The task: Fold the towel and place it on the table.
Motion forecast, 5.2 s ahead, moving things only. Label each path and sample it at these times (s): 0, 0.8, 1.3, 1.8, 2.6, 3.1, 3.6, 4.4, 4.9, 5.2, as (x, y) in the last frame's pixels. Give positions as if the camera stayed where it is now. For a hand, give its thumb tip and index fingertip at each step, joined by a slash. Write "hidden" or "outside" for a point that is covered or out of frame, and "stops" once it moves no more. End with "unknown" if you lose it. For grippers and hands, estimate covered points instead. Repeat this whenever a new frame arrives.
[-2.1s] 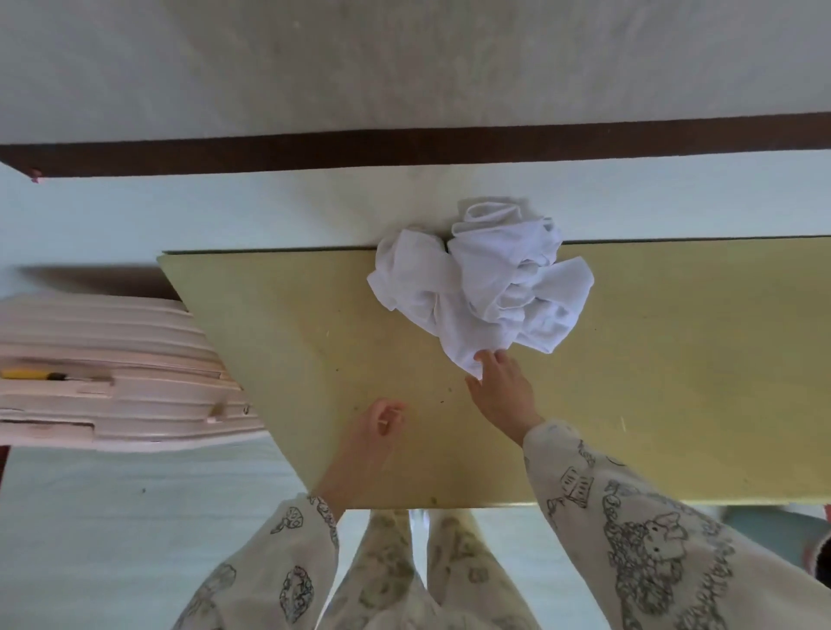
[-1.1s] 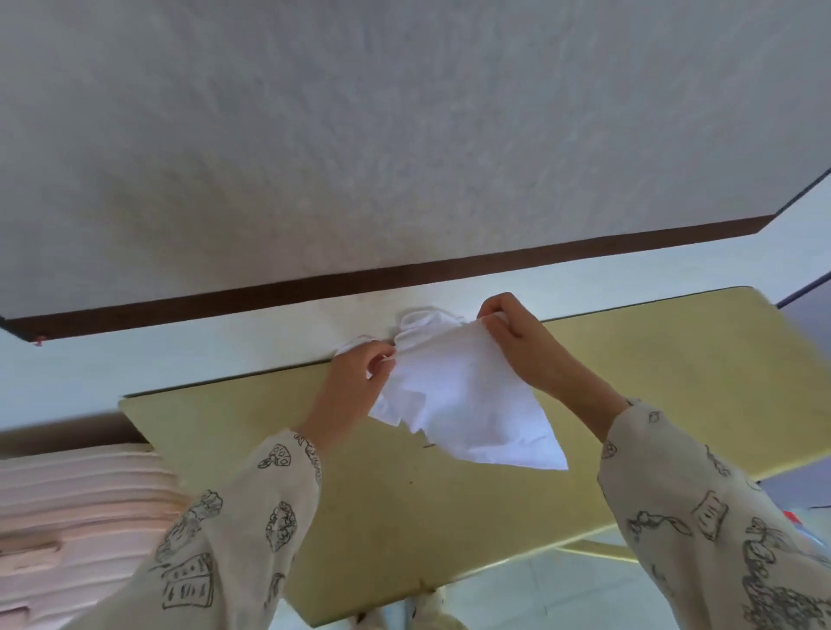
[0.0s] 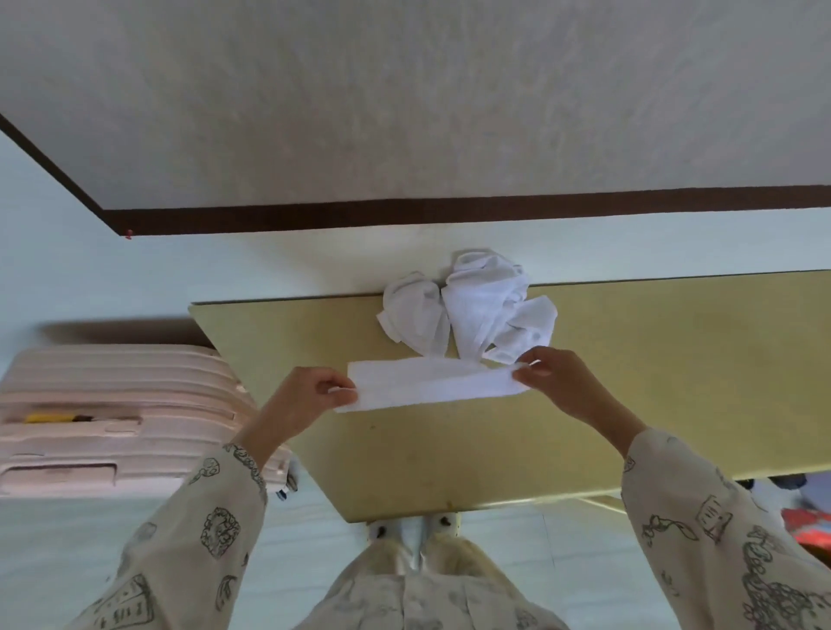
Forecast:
white towel: (428, 382) (430, 423) (430, 424) (430, 420) (428, 419) (429, 420) (429, 421) (423, 418) (420, 425) (417, 425)
left hand: (355, 396)/(355, 393) (365, 389)/(360, 391) (365, 385)/(360, 392) (365, 381)/(362, 389) (359, 381)/(351, 385) (419, 431)/(417, 409) (420, 433)/(414, 398) (364, 404)/(348, 407) (357, 411)/(352, 417) (350, 409)/(349, 415)
right hand: (514, 373)/(513, 370) (493, 392)/(493, 394) (492, 388)/(494, 392) (493, 385)/(496, 391) (490, 386)/(499, 388) (438, 429)/(440, 403) (443, 427)/(453, 393) (410, 397)/(411, 387) (370, 376)/(373, 380) (368, 377)/(371, 381)

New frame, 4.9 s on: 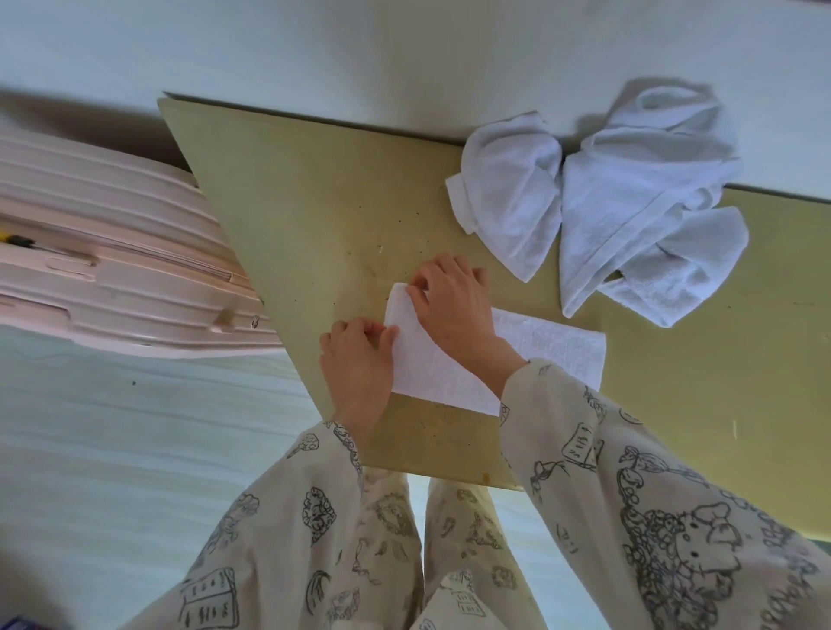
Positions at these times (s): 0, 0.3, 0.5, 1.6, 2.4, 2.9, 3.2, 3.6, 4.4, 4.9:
white towel: (474, 364) (469, 364) (466, 364) (456, 366) (468, 351) (471, 357) (476, 357) (537, 371) (536, 378) (530, 376)
left hand: (388, 322)/(379, 327) (378, 318)/(375, 324) (381, 316)/(374, 326) (363, 340)/(359, 371) (365, 323)/(350, 335) (380, 307)/(362, 306) (408, 306)/(404, 309) (553, 355)/(544, 339) (508, 367)/(524, 357) (503, 407)/(517, 382)
right hand: (416, 276)/(419, 281) (413, 276)/(416, 282) (410, 274)/(414, 280) (418, 278)/(418, 290) (423, 324)/(431, 292) (422, 348)/(440, 303) (447, 346)/(452, 306) (580, 399)/(565, 387) (579, 392)/(574, 398) (585, 388)/(580, 396)

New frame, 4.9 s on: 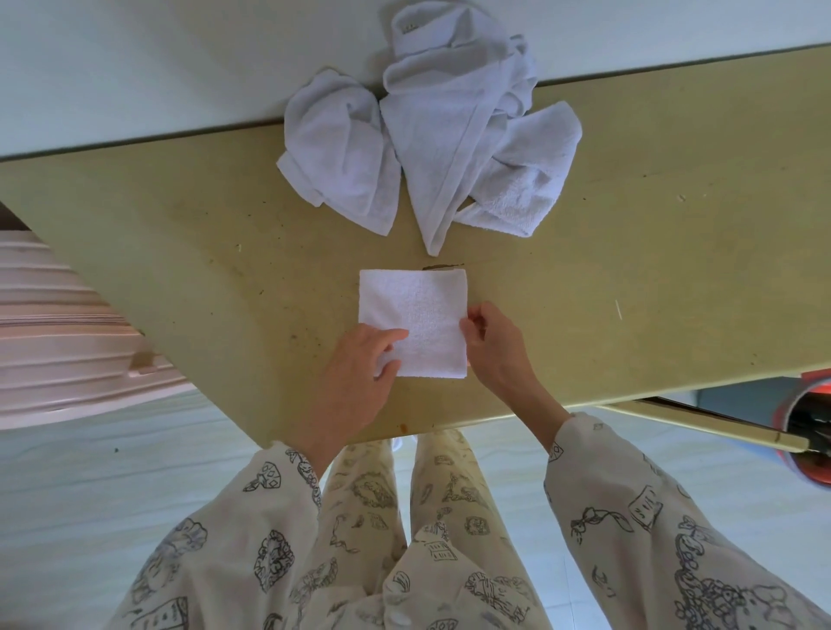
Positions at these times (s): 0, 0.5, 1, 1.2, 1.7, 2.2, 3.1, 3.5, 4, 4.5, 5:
white towel: (414, 322) (415, 322) (409, 321) (409, 326) (411, 325) (413, 324) (417, 325) (375, 325) outside hidden hidden
left hand: (396, 359)/(403, 332) (409, 383)/(425, 360) (386, 390)/(422, 361) (376, 399)/(400, 373) (392, 344)/(392, 304) (398, 340)/(382, 285) (391, 301)/(385, 300) (326, 315)/(352, 279) outside unknown
right hand: (468, 318)/(464, 326) (466, 346)/(462, 323) (423, 334)/(425, 296) (420, 336)/(421, 295) (420, 334)/(422, 293) (417, 338)/(424, 292) (455, 304)/(469, 295) (407, 290)/(382, 289) outside unknown

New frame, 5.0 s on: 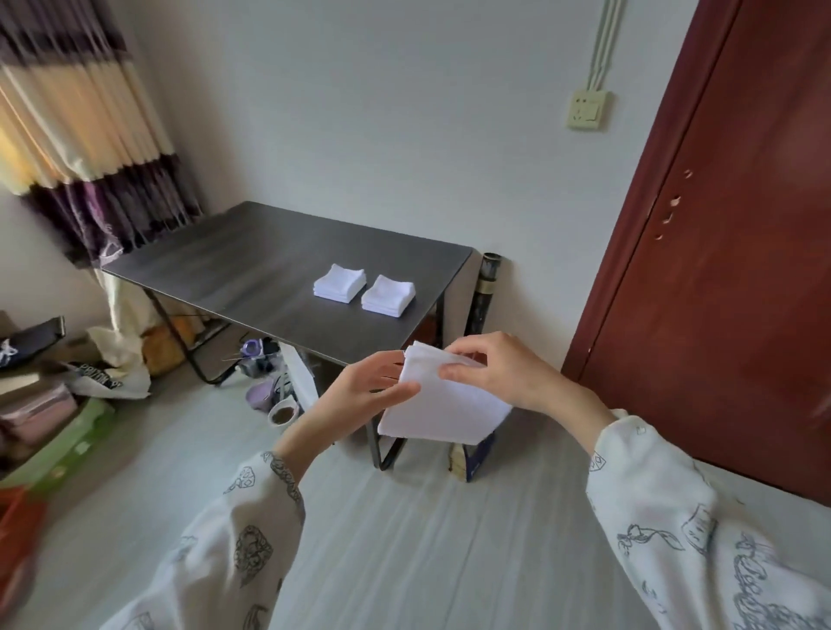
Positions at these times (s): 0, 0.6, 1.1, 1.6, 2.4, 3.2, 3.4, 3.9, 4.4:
white towel: (443, 399) (365, 251) (337, 235) (336, 267) (339, 278) (336, 277) (336, 277) hidden hidden
left hand: (423, 383)/(420, 359) (357, 224)/(365, 243) (331, 218)/(335, 229) (327, 259)/(331, 263) (329, 268)/(331, 273) (361, 259)/(367, 261) (397, 278)/(405, 280) (603, 469)/(617, 481) outside
right hand: (437, 368)/(434, 368) (386, 235)/(382, 246) (356, 236)/(355, 241) (353, 269)/(351, 272) (359, 280)/(360, 280) (389, 267)/(387, 271) (427, 296)/(423, 298) outside/(657, 620) unknown

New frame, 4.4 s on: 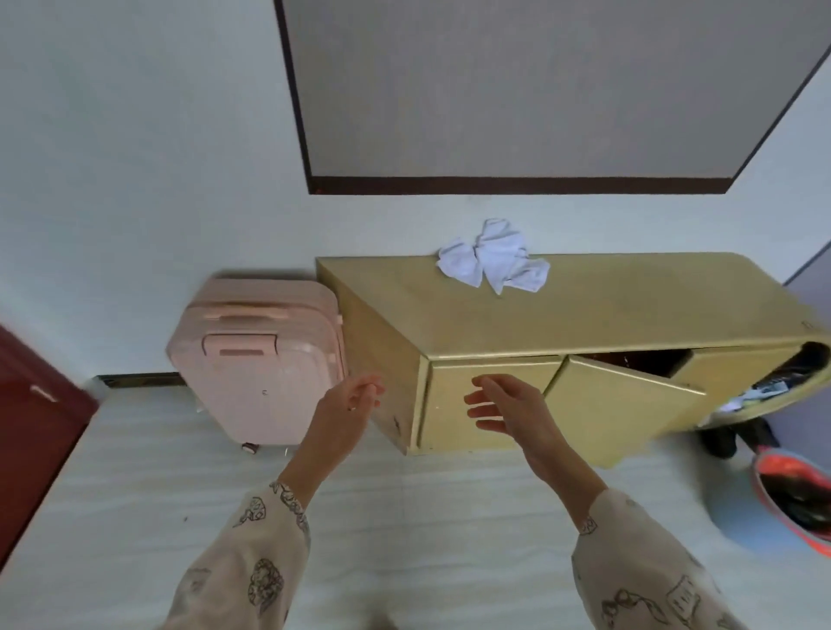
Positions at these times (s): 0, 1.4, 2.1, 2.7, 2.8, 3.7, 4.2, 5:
white towel: (499, 260) (515, 222) (523, 196) (497, 204) (499, 209) (505, 295) (500, 303) (502, 294)
left hand: (370, 387)/(385, 381) (505, 249)/(506, 248) (505, 178)/(516, 179) (485, 175)/(481, 182) (470, 189)/(468, 194) (454, 304)/(453, 308) (449, 307)/(446, 314) (457, 312)/(452, 326)
right hand: (482, 382)/(469, 384) (523, 245)/(521, 233) (516, 206)/(523, 211) (521, 222)/(522, 230) (528, 217)/(529, 223) (530, 293)/(529, 298) (526, 298)/(527, 303) (512, 299)/(511, 295)

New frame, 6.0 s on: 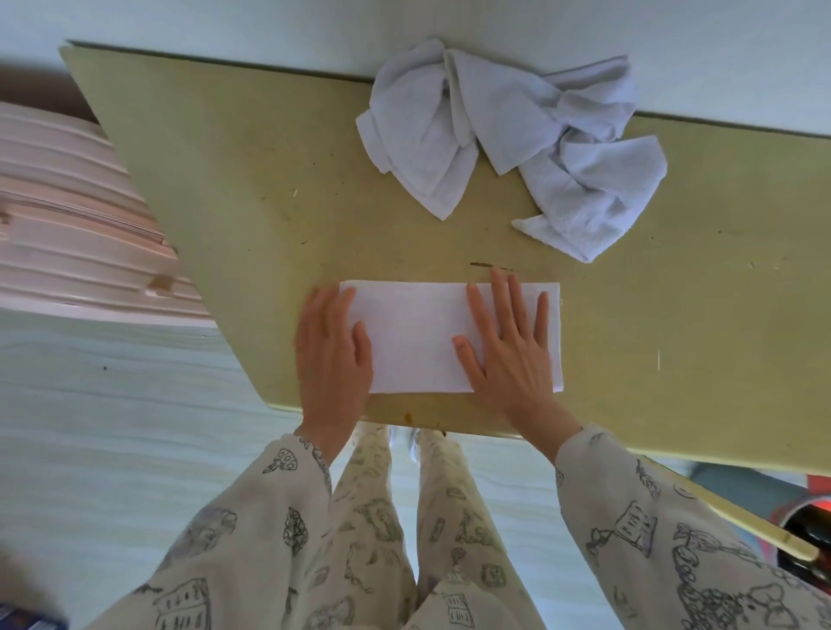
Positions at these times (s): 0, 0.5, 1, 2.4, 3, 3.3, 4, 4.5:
white towel: (449, 336) (452, 337) (449, 328) (504, 327) (506, 341) (508, 342) (505, 348) (489, 383)
left hand: (359, 321)/(345, 291) (349, 319)/(339, 326) (361, 306)/(357, 302) (482, 364)/(482, 312) (473, 331)/(469, 316) (496, 338)/(505, 299) (491, 326)/(453, 307) (501, 363)/(478, 331)
right hand: (458, 329)/(474, 282) (424, 337)/(436, 288) (422, 324)/(437, 277) (560, 327)/(568, 310) (550, 342)/(527, 301) (543, 359)/(553, 320) (544, 334)/(554, 321) (510, 362)/(533, 313)

